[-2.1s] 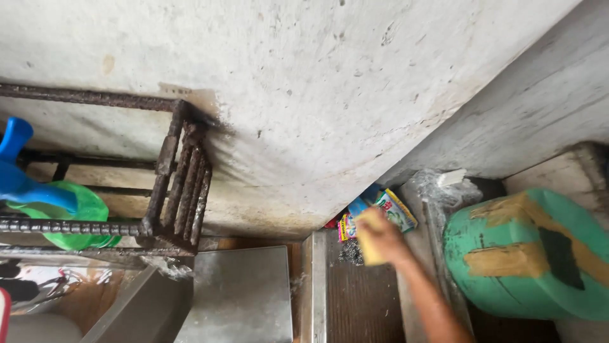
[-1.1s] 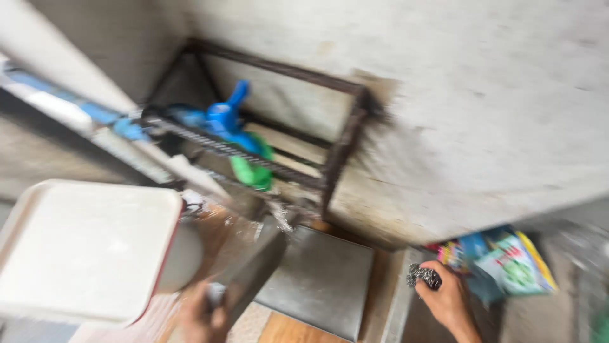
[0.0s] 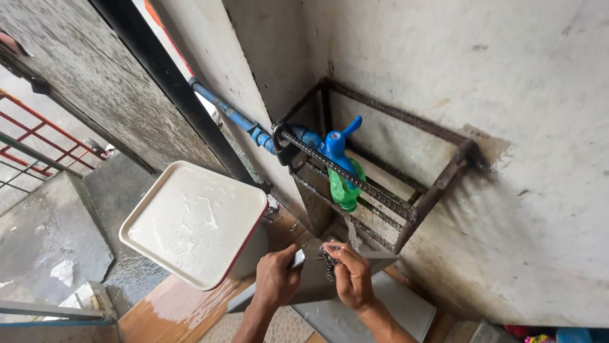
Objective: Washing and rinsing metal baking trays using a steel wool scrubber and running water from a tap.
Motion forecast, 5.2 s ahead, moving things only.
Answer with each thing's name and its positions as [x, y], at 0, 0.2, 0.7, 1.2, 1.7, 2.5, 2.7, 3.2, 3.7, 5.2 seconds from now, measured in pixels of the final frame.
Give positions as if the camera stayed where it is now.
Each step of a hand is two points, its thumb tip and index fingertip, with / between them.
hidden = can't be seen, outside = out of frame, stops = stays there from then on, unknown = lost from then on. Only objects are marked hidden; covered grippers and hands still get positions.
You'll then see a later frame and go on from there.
metal baking tray: [312, 281] [313, 277] [314, 277] [295, 285] [293, 283] [298, 277] [296, 280] [298, 285] [298, 301] [327, 282]
steel wool scrubber: [330, 260] [320, 257] [324, 250] [315, 265] [353, 254] [290, 264] [320, 263] [302, 257] [374, 245] [374, 253]
left hand: [298, 262]/[289, 266] [299, 266]/[294, 265] [301, 255]/[299, 251] [274, 262]/[261, 274] [253, 270]/[238, 288] [265, 270]/[258, 279] [270, 267]/[267, 275] [284, 260]/[272, 272] [234, 311]/[229, 307] [301, 258]/[308, 255]
right hand: [339, 258]/[323, 249] [335, 259]/[318, 247] [333, 249]/[321, 235] [331, 259]/[319, 246] [355, 253]/[351, 239] [302, 268]/[291, 246] [328, 257]/[317, 242] [319, 253]/[307, 240] [372, 243]/[379, 233] [377, 253]/[365, 238]

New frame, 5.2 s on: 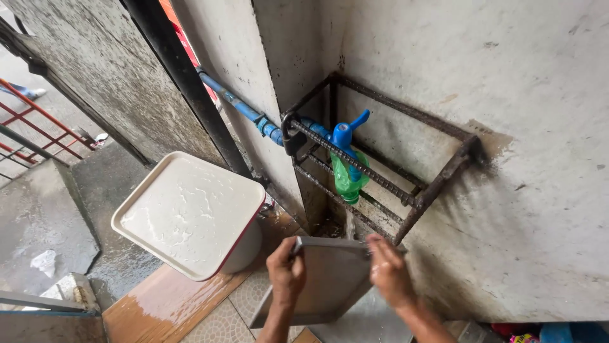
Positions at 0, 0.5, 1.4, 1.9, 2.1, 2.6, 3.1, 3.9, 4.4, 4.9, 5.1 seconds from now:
metal baking tray: [324, 279] [315, 279] [315, 291] [317, 294] [314, 295] [296, 293] [317, 281] [287, 285] [293, 288] [284, 284] [289, 284]
steel wool scrubber: [371, 252] [363, 243] [353, 268] [345, 301] [360, 257] [352, 274] [284, 286] [340, 265] [319, 280] [328, 265] [354, 259]
left hand: [298, 255]/[305, 252] [277, 252]/[281, 257] [279, 284]/[282, 277] [273, 284]/[272, 293] [277, 280]/[276, 292] [236, 314]/[240, 302] [271, 295]/[279, 281] [246, 285]/[253, 277] [257, 283]/[266, 277] [250, 279]/[261, 277] [248, 279]/[259, 278]
right hand: [373, 253]/[362, 237] [367, 248]/[359, 238] [360, 260]/[357, 267] [348, 294]/[346, 301] [362, 255]/[359, 263] [355, 274]/[354, 271] [292, 280]/[282, 265] [350, 260]/[328, 251] [332, 276]/[309, 261] [341, 266]/[319, 253] [354, 262]/[340, 247]

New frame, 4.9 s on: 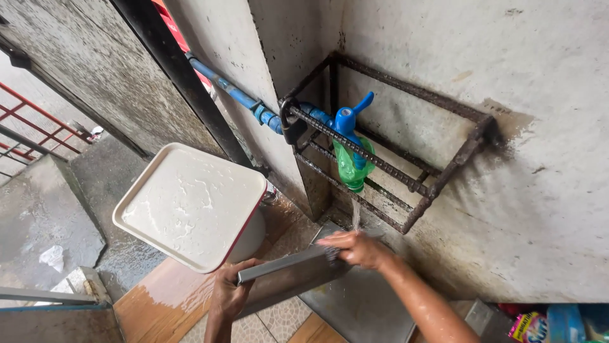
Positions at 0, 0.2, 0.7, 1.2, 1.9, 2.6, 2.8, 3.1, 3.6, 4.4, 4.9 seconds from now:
metal baking tray: [290, 276] [295, 276] [294, 292] [302, 281] [312, 288] [344, 296] [340, 292] [333, 293] [325, 288] [340, 281] [327, 283]
steel wool scrubber: [334, 254] [360, 247] hidden hidden [347, 232] [332, 233] [342, 237] [344, 244] [362, 238] [311, 247] [359, 224]
left hand: [256, 273]/[267, 270] [254, 272]/[265, 271] [242, 297]/[248, 290] [277, 284]/[285, 267] [278, 321]/[271, 313] [310, 273]/[319, 243] [302, 277]/[317, 250] [296, 280]/[308, 250] [295, 296]/[294, 265] [305, 273]/[302, 251] [309, 321]/[302, 290]
right hand: [346, 255]/[324, 243] [360, 250]/[345, 235] [374, 244]/[360, 228] [304, 255]/[297, 247] [348, 235]/[342, 221] [329, 237]/[329, 226] [339, 243]/[343, 221] [338, 253]/[347, 243] [351, 239]/[352, 241] [308, 255]/[301, 241] [350, 221]/[354, 226]

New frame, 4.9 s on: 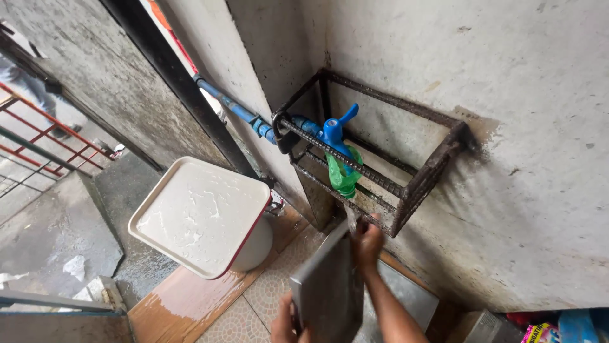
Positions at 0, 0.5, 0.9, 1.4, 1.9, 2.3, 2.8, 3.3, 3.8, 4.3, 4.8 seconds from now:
metal baking tray: [328, 286] [326, 289] [324, 292] [354, 293] [347, 282] [365, 279] [343, 284] [337, 279] [322, 288] [345, 303] [330, 299]
steel wool scrubber: [360, 229] [361, 221] [334, 249] [347, 223] [337, 236] [377, 233] [342, 211] [339, 215] [291, 280] [299, 267] [283, 285]
right hand: [351, 225]/[355, 230] [354, 221]/[363, 209] [332, 246]/[325, 233] [346, 227]/[347, 217] [341, 235]/[341, 227] [381, 212]/[378, 211] [335, 210]/[340, 202] [335, 211]/[337, 206] [290, 282]/[289, 265] [298, 262]/[296, 258] [286, 281]/[283, 278]

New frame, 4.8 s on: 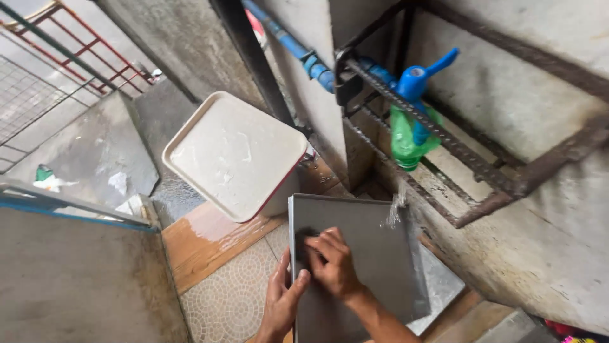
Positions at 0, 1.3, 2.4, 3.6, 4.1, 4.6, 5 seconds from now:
metal baking tray: [357, 269] [333, 265] [325, 244] [323, 239] [353, 266] [337, 258] [333, 257]
steel wool scrubber: [309, 244] [385, 227] [343, 266] [344, 275] [313, 250] [322, 286] [345, 275]
left hand: [306, 271]/[300, 243] [286, 288]/[268, 233] [291, 274]/[271, 237] [293, 272]/[273, 236] [306, 258]/[296, 233] [296, 257]/[285, 230] [299, 259]/[286, 230]
right hand: [312, 240]/[310, 237] [382, 235]/[378, 232] [352, 272]/[345, 271] [352, 275]/[350, 273] [315, 258]/[314, 256] [326, 285]/[325, 286] [343, 275]/[344, 280]

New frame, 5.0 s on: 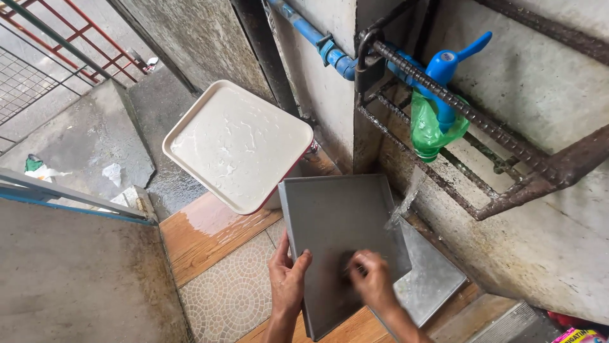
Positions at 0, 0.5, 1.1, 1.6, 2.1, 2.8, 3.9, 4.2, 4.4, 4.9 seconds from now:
metal baking tray: [343, 248] [345, 245] [325, 254] [336, 278] [334, 234] [349, 262] [321, 234] [294, 231] [303, 227] [325, 243]
steel wool scrubber: [351, 266] [318, 293] [334, 302] [370, 209] [333, 282] [411, 201] [425, 221] [405, 218] [407, 208] [388, 208]
left hand: [309, 250]/[293, 221] [307, 243]/[293, 221] [285, 260]/[269, 234] [295, 294]/[298, 266] [294, 241]/[298, 230] [286, 267]/[285, 261] [251, 264]/[260, 250] [225, 267]/[232, 257] [231, 267]/[241, 264] [258, 273]/[270, 272]
right hand: [349, 266]/[350, 271] [321, 304]/[316, 309] [350, 309]/[339, 302] [372, 210]/[369, 200] [339, 296]/[328, 295] [404, 206]/[418, 202] [416, 209]/[416, 216] [395, 210]/[390, 204] [402, 189]/[420, 204] [380, 186]/[398, 183]

